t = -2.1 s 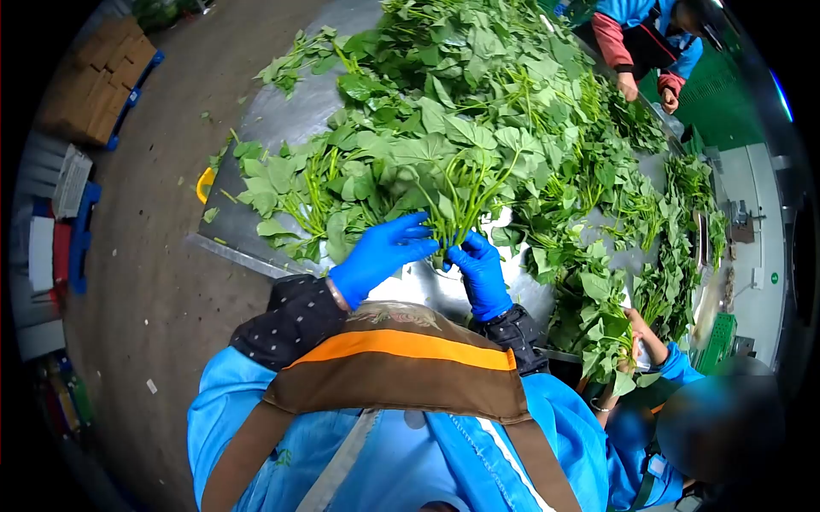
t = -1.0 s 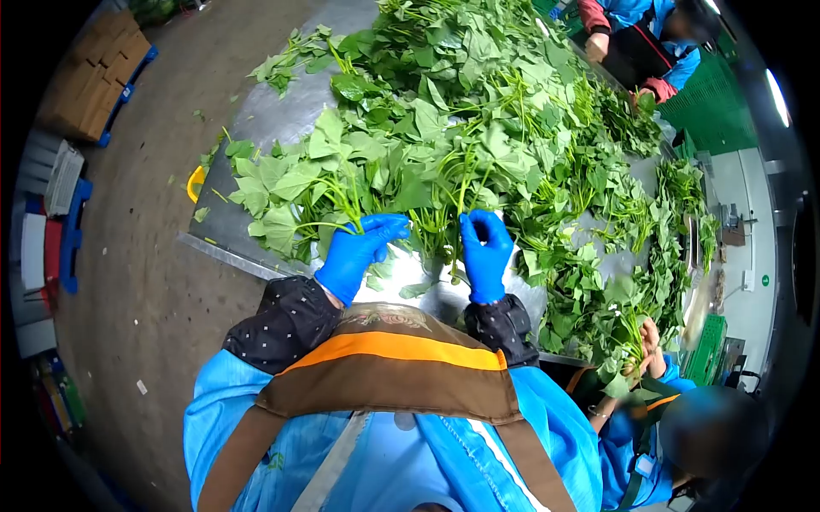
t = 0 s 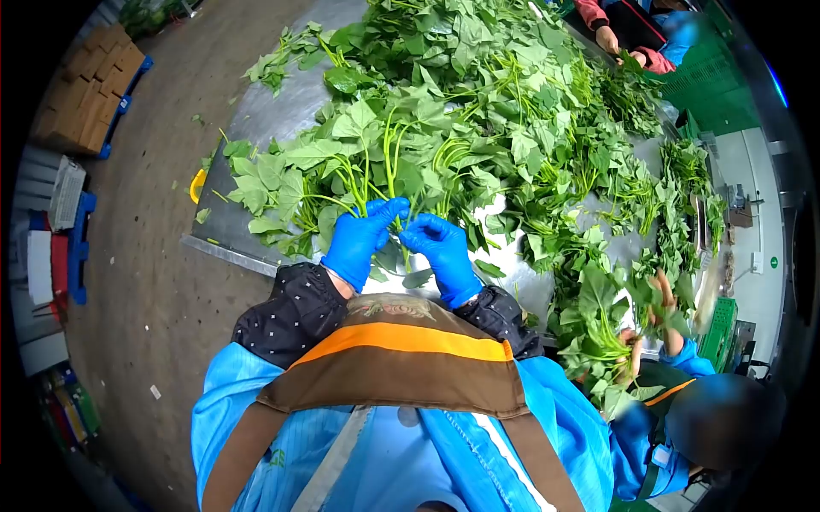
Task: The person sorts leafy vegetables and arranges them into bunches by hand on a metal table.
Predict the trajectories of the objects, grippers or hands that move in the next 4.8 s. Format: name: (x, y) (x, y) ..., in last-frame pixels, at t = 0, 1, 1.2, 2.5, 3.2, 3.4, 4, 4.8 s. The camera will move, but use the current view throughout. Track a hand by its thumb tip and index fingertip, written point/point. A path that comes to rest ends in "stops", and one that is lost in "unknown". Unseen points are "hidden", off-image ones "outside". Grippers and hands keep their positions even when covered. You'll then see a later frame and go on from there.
bunch of leafy greens: (359, 166) (313, 172) (286, 187) (335, 162) (255, 140) (317, 150) (335, 153) (309, 148)
left hand: (391, 207)/(403, 208) (349, 205)/(356, 207) (328, 216)/(343, 224) (372, 181)/(389, 187) (298, 150)/(317, 155) (356, 174)/(364, 191) (365, 186)/(365, 209) (349, 172)/(361, 169)
right hand: (406, 241)/(404, 230) (410, 265)/(401, 260) (446, 246)/(446, 239) (476, 227)/(451, 189) (433, 282)/(430, 264) (416, 225)/(423, 199) (386, 205)/(384, 197) (408, 220)/(397, 224)

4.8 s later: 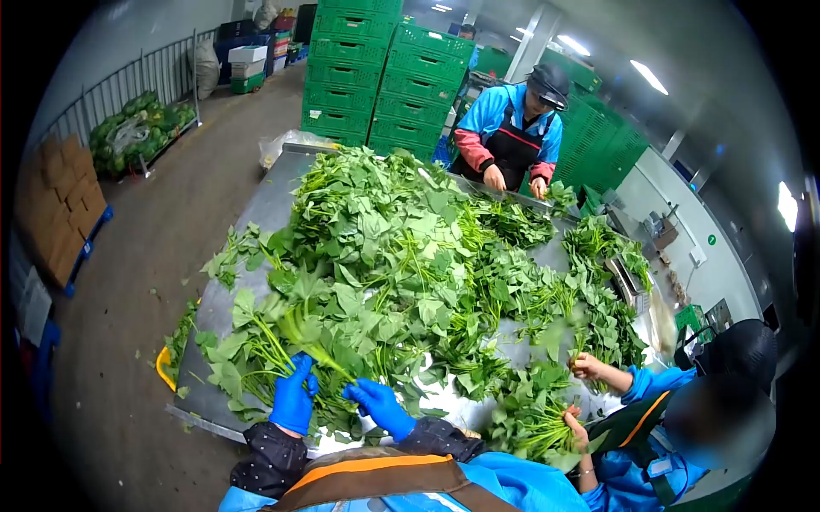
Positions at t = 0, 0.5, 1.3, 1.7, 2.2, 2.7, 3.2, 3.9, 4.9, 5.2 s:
bunch of leafy greens: (273, 346) (277, 353) (261, 361) (240, 337) (284, 358) (317, 364) (331, 360) (328, 368) (274, 365) (287, 354)
leafy green sprig: hidden hidden hidden hidden (402, 322) (369, 335) hidden hidden hidden hidden
leafy green sprig: hidden hidden hidden hidden hidden hidden (438, 326) (352, 353) hidden hidden
leafy green sprig: hidden hidden hidden hidden hidden hidden hidden hidden (396, 314) (353, 333)
left hand: (303, 361)/(311, 358) (311, 365)/(335, 383) (277, 348)/(283, 378) (266, 346)/(281, 363) (338, 377)/(339, 370) (363, 387)/(363, 386) (350, 394)/(345, 389) (362, 404)/(364, 394) (320, 383)/(324, 374) (342, 375)/(341, 366)
right hand: (351, 388)/(345, 392) (333, 411)/(333, 412) (333, 447)/(328, 441) (383, 369)/(390, 370) (408, 348)/(408, 346) (375, 373)/(374, 361) (427, 337)/(425, 337) (353, 397)/(352, 389) (401, 350)/(399, 344) (374, 379)/(373, 371)

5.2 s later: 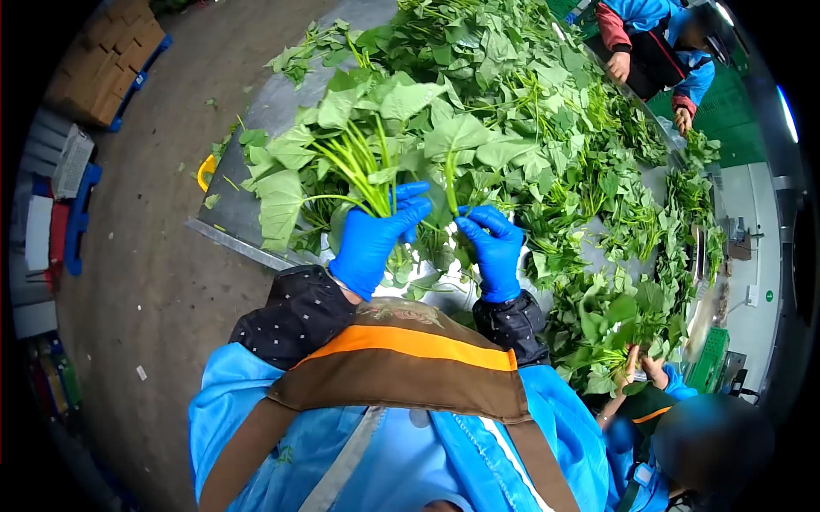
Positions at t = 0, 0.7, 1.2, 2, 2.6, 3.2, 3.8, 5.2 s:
bunch of leafy greens: (352, 160) (311, 144) (325, 171) (290, 216) (367, 174) (333, 157) (347, 183) (193, 192)
leafy green sprig: hidden hidden hidden hidden hidden (556, 155) (434, 157) hidden
left hand: (424, 208)/(424, 196) (356, 158)/(373, 152) (382, 200)/(397, 183) (353, 204)/(386, 230) (420, 216)/(424, 202) (359, 207)/(347, 194) (390, 225)/(399, 218) (213, 190)/(229, 177)
right hand: (458, 225)/(461, 214) (432, 269)/(432, 246) (492, 210)/(475, 204) (430, 217)/(435, 210) (468, 212)/(467, 200) (511, 192)/(515, 185) (419, 221)/(418, 214) (316, 234)/(324, 225)

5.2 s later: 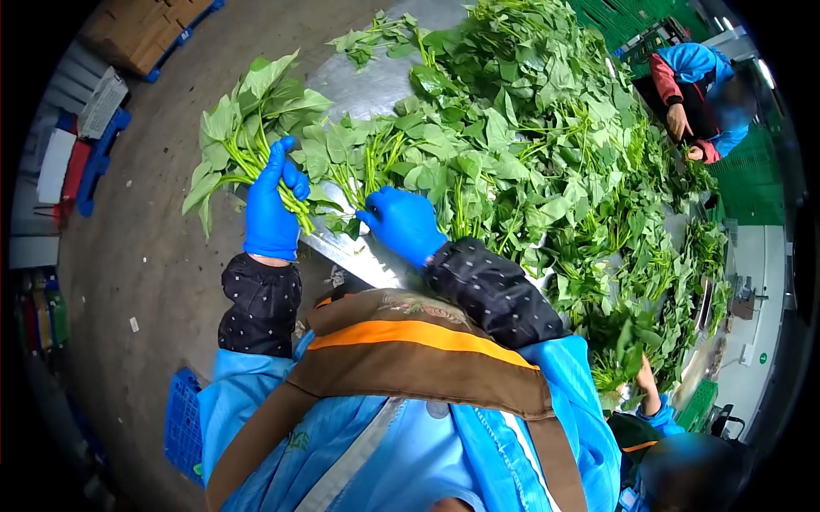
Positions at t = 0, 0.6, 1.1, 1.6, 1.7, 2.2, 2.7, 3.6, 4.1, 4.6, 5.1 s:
bunch of leafy greens: (254, 147) (287, 174) (322, 176) (323, 173) (316, 171) (280, 172) (255, 165) (357, 172) (357, 167) (363, 181) (426, 180)
long leafy green sprig: (348, 173) (384, 136) (437, 139) (432, 145) (448, 143) hidden hidden hidden hidden hidden hidden
cluster of leafy stems: hidden hidden hidden hidden hidden (386, 151) (404, 126) (459, 180) (466, 187) (504, 148) hidden
left hand: (276, 149)/(294, 141) (315, 174)/(328, 174) (360, 181)/(369, 179) (371, 183)/(378, 178) (361, 181)/(369, 174) (320, 178)/(327, 171) (299, 174)/(303, 168) (395, 198)/(398, 192) (397, 197)/(402, 192) (401, 205)/(407, 200) (438, 231)/(451, 214)
right hand: (368, 217)/(376, 210) (458, 180)/(441, 180) (480, 198)/(467, 219) (464, 212)/(445, 219) (473, 213)/(456, 217) (416, 175)/(407, 166) (428, 117)/(431, 128) (488, 193)/(497, 181) (456, 238)/(447, 243) (503, 231)/(490, 253) (435, 249)/(431, 273)

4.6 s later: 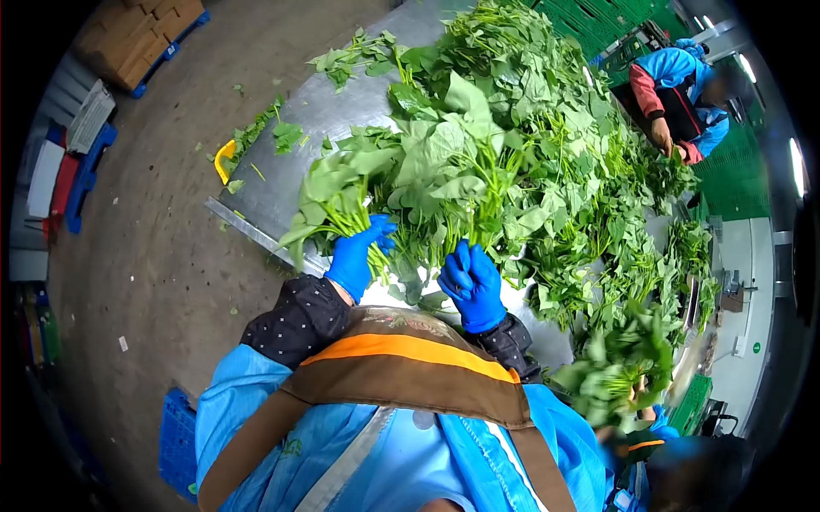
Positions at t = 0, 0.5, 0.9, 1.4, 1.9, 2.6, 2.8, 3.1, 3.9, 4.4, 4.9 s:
bunch of leafy greens: (342, 202) (402, 200) (390, 202) (359, 180) (359, 190) (273, 180) (277, 190) (279, 185) (314, 174) (346, 173) (347, 170)
tangle of leafy stems: hidden hidden hidden hidden hidden (473, 206) (489, 199) hidden hidden hidden hidden
leafy green sprig: hidden hidden hidden hidden hidden hidden hidden (382, 177) (464, 189) (391, 174) hidden
left hand: (380, 224)/(385, 219) (415, 250)/(428, 232) (419, 252)/(420, 222) (375, 212)/(388, 207) (388, 217)/(396, 217) (306, 186)/(307, 201) (310, 196)/(312, 205) (321, 197)/(325, 195) (359, 200)/(361, 197) (394, 209)/(394, 206) (388, 209)/(388, 206)
right hand: (479, 247)/(466, 269) (413, 267)/(410, 291) (425, 240)/(436, 230) (462, 246)/(465, 239) (423, 232)/(420, 219) (479, 230)/(484, 203) (512, 220)/(532, 193) (378, 204)/(392, 200) (464, 233)/(454, 230) (491, 223)/(473, 207) (421, 228)/(412, 227)

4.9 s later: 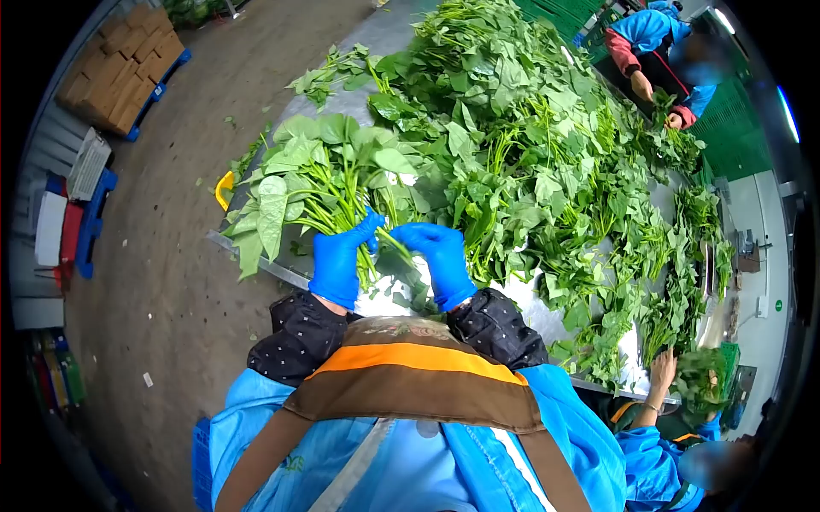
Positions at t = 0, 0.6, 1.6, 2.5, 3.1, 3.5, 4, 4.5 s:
bunch of leafy greens: (327, 186) (264, 180) (330, 183) (253, 195) (276, 193) (298, 185) (336, 201) (355, 206)
left hand: (371, 218)/(372, 215) (307, 192)/(307, 187) (373, 219)/(376, 218) (303, 207)/(305, 204) (330, 215)/(330, 208) (348, 217)/(350, 204) (375, 224)/(373, 210) (379, 240)/(384, 229)
right hand: (407, 232)/(399, 232) (390, 310)/(396, 304) (367, 258)/(369, 264) (438, 177)/(443, 172) (401, 175)/(408, 174) (406, 194)/(414, 191) (386, 223)/(377, 208) (398, 225)/(388, 223)

